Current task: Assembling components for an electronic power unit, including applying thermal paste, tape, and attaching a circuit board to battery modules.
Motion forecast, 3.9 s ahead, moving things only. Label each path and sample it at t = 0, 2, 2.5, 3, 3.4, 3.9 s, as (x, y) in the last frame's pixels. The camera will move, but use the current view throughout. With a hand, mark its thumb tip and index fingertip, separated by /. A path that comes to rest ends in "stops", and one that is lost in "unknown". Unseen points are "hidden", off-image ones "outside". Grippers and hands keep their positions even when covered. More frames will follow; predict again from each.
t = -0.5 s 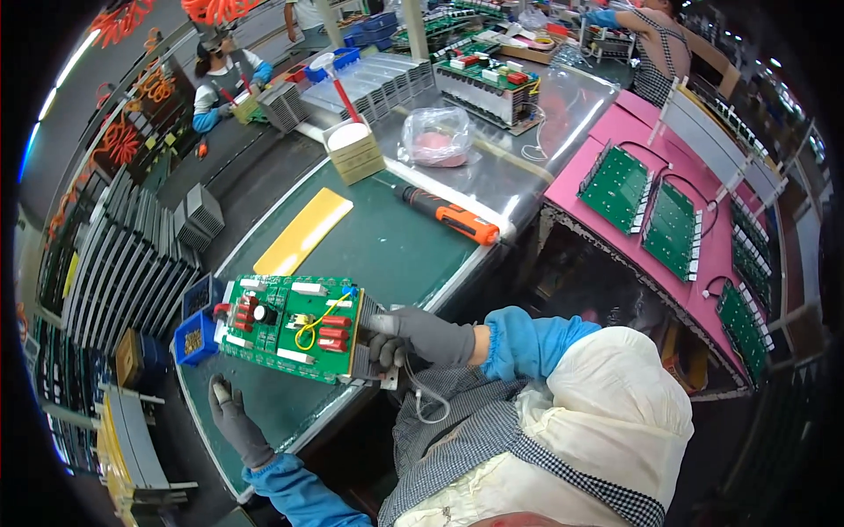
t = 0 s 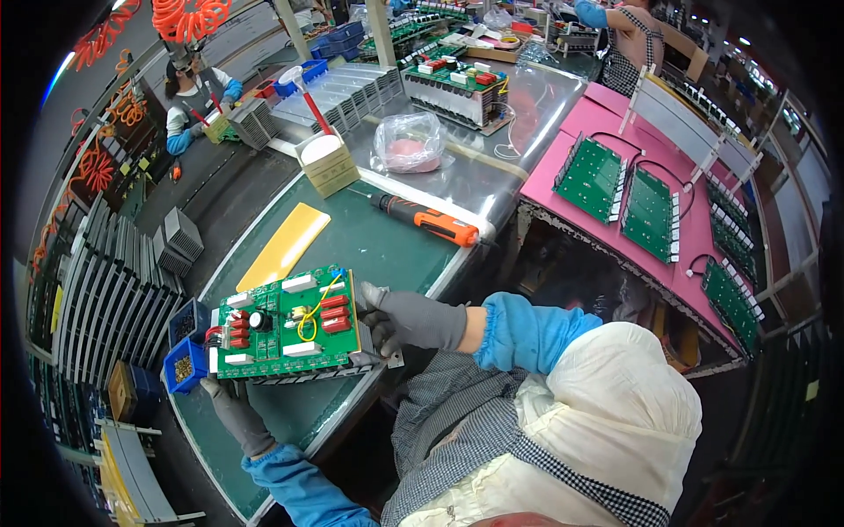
power unit with green circuit board, red capacitors and yellow wire: (287, 327) (550, 47) (537, 25) stops
power unit with green circuit board, red capacitors and yellow wire: (455, 90) (455, 90) (455, 90) (456, 101) (476, 101) (525, 83)
left hand: (203, 381)/(216, 360) (487, 46)/(487, 67) (472, 9)/(472, 18) (381, 77)/(391, 94) (403, 73)/(416, 86) (474, 53)/(464, 69)
right hand: (365, 281)/(356, 318) (600, 80)/(575, 94) (587, 79)/(575, 93) (518, 109)/(493, 129) (545, 102)/(520, 116) (583, 87)/(567, 99)

